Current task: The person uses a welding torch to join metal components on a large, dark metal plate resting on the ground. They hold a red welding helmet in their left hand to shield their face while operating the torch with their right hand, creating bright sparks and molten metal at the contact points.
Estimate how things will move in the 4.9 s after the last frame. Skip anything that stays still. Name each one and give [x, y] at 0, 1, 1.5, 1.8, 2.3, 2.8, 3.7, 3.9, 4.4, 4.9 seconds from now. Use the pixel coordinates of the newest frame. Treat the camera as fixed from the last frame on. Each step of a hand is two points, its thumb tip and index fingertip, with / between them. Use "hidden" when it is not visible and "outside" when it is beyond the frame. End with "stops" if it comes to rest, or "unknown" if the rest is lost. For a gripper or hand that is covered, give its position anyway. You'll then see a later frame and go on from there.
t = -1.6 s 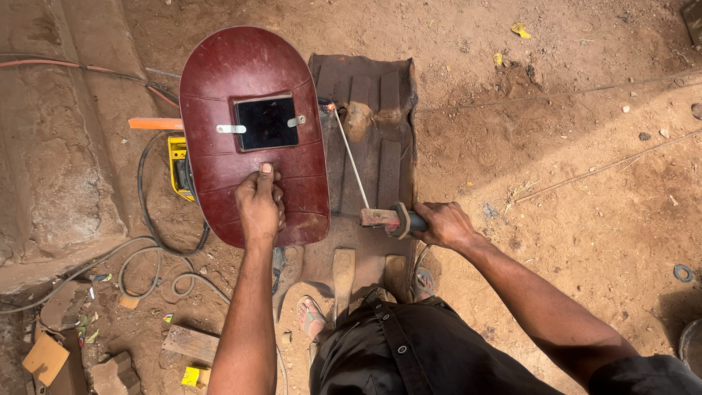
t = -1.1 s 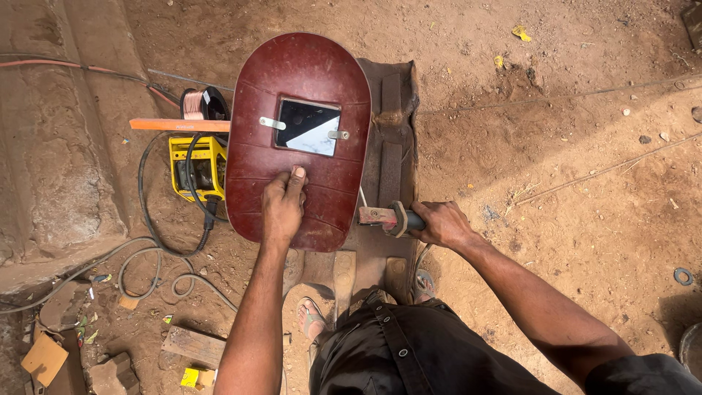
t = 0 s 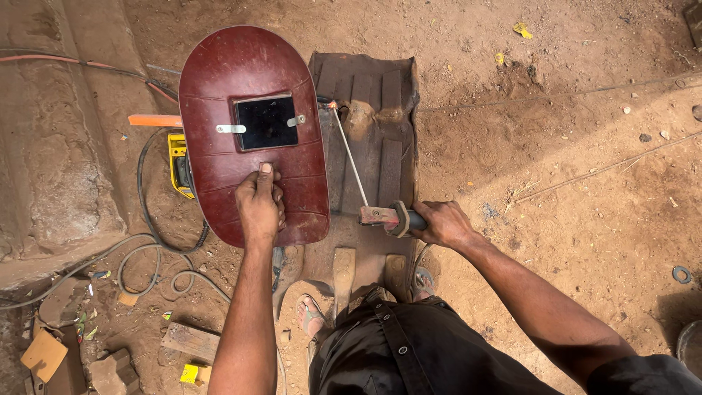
red welding shield: [253, 136] [299, 141] [259, 135] [264, 135] [299, 142] [297, 142] [205, 200] [202, 179] [227, 153] [260, 137]
welding torch (electrode holder with electrode): [395, 218] [390, 216] [393, 225] [392, 222] [389, 217] [389, 218] [418, 225] [395, 222] [388, 212] [383, 209]
left hand: [265, 162]/[280, 182] [301, 167]/[308, 186] [269, 164]/[284, 181] [272, 163]/[287, 181] [301, 168]/[308, 187] [299, 170]/[306, 188] [218, 216]/[237, 227] [215, 198]/[235, 210] [240, 175]/[258, 191] [268, 163]/[283, 180]
right hand: [410, 233]/[415, 211] [410, 230]/[413, 208] [412, 239]/[419, 219] [411, 235]/[416, 216] [411, 231]/[414, 211] [410, 234]/[414, 213] [437, 232]/[440, 212] [413, 231]/[419, 210] [416, 221]/[410, 197] [408, 220]/[409, 200]

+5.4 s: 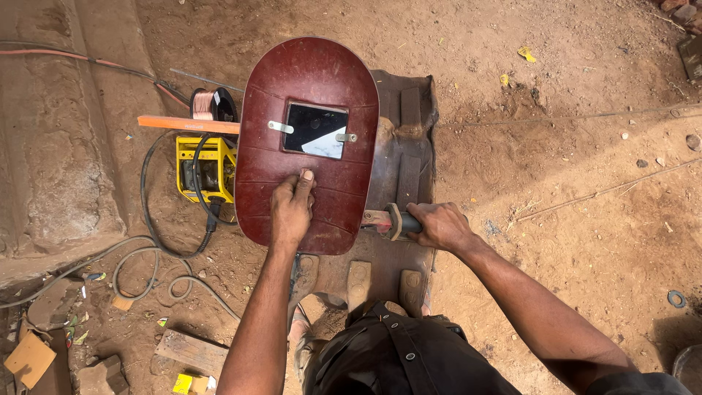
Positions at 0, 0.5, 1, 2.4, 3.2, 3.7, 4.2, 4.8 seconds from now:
red welding shield: [306, 146] [283, 136] [240, 139] [312, 144] [296, 141] [246, 135] [274, 137] [301, 141]
left hand: [308, 173]/[315, 190] [289, 166]/[301, 181] [252, 165]/[269, 182] [313, 171]/[319, 190] [299, 168]/[309, 186] [257, 162]/[273, 180] [282, 167]/[296, 184] [305, 170]/[312, 188]

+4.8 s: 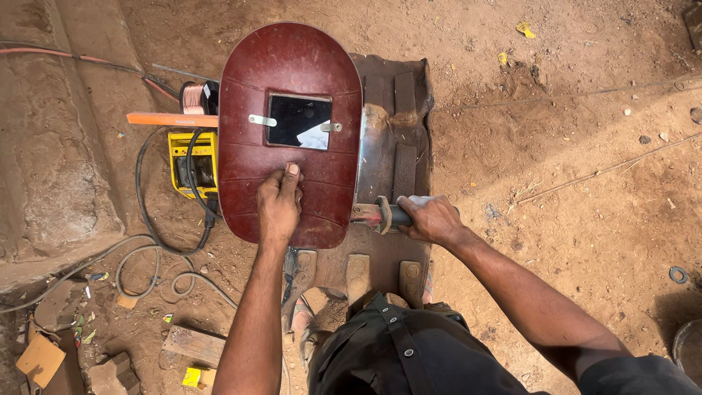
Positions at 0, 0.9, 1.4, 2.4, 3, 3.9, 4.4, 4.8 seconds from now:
red welding shield: [290, 135] [248, 127] [258, 128] [298, 132] [238, 127] [293, 131] [281, 129] [245, 124]
left hand: [294, 165]/[303, 183] [259, 158]/[276, 177] [268, 160]/[284, 177] [300, 163]/[310, 181] [252, 157]/[270, 175] [296, 162]/[306, 180] [288, 162]/[301, 178] [258, 157]/[275, 174]

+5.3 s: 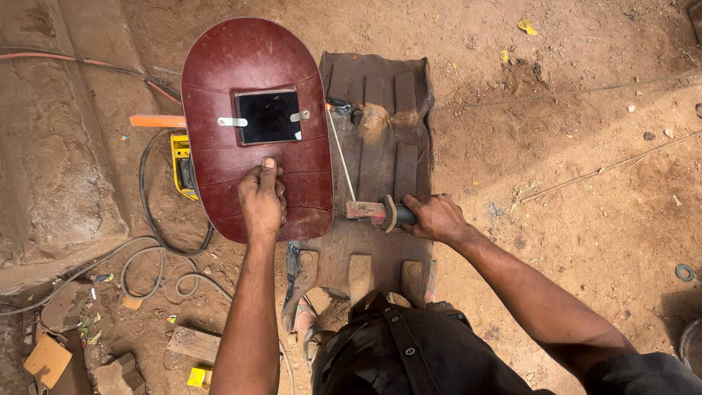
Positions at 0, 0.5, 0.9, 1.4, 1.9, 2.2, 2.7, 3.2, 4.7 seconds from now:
red welding shield: [258, 129] [289, 134] [272, 129] [238, 133] [261, 131] [293, 134] [286, 132] [241, 128] [256, 129]
left hand: [268, 158]/[283, 176] [293, 161]/[302, 178] [280, 160]/[293, 176] [249, 159]/[267, 176] [270, 161]/[286, 177] [295, 164]/[304, 181] [290, 161]/[301, 178] [253, 157]/[271, 175] [266, 159]/[282, 176]

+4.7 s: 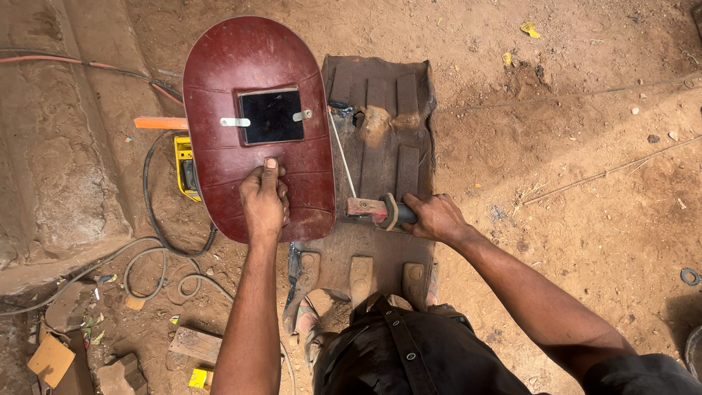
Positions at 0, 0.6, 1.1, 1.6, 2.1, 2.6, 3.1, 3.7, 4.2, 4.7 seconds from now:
red welding shield: [259, 129] [305, 135] [260, 125] [258, 130] [295, 135] [254, 126] [231, 130] [274, 131] [295, 135] [232, 132]
left hand: [269, 159]/[285, 177] [305, 164]/[313, 182] [270, 155]/[286, 174] [268, 159]/[284, 177] [297, 165]/[306, 183] [265, 159]/[281, 176] [245, 160]/[262, 177] [281, 163]/[292, 181] [297, 166]/[305, 183] [246, 161]/[263, 179]

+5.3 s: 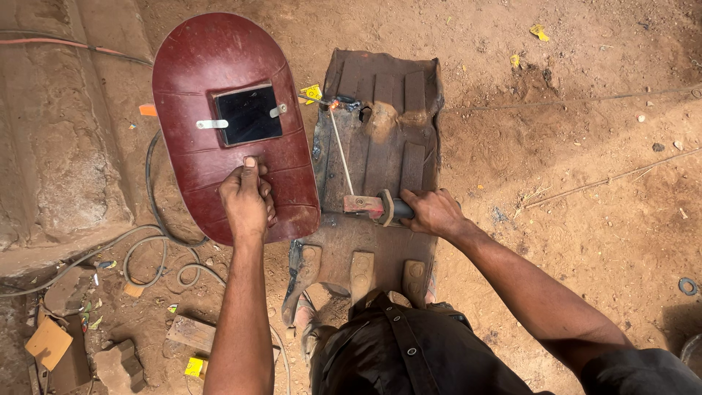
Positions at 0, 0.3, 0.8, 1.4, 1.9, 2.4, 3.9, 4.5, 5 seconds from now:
red welding shield: [236, 128] [278, 131] [308, 136] [307, 141] [480, 299] [527, 299] [521, 310] [508, 311] [517, 307]
welding torch (electrode holder with electrode): [381, 206] [380, 204] [381, 204] [381, 200] [596, 186] [592, 298] [574, 292] [565, 291] [576, 294]
long thin metal rod: [223, 70] [223, 70] [223, 70] [223, 70] [223, 70] [223, 70] [244, 54] [257, 63] [262, 161]
left hand: [249, 157]/[266, 176] [284, 161]/[295, 178] [309, 164]/[315, 181] [308, 169]/[312, 183] [447, 287]/[439, 287] [516, 345]/[512, 344] [248, 81]/[240, 80] [253, 86]/[243, 87] [235, 173]/[226, 187]
right hand: [405, 221]/[408, 201] [405, 217]/[407, 198] [402, 218]/[402, 195] [399, 215]/[400, 191] [570, 218]/[585, 206] [574, 324]/[581, 318] [559, 284]/[564, 269] [555, 282]/[558, 265] [548, 292]/[554, 273]

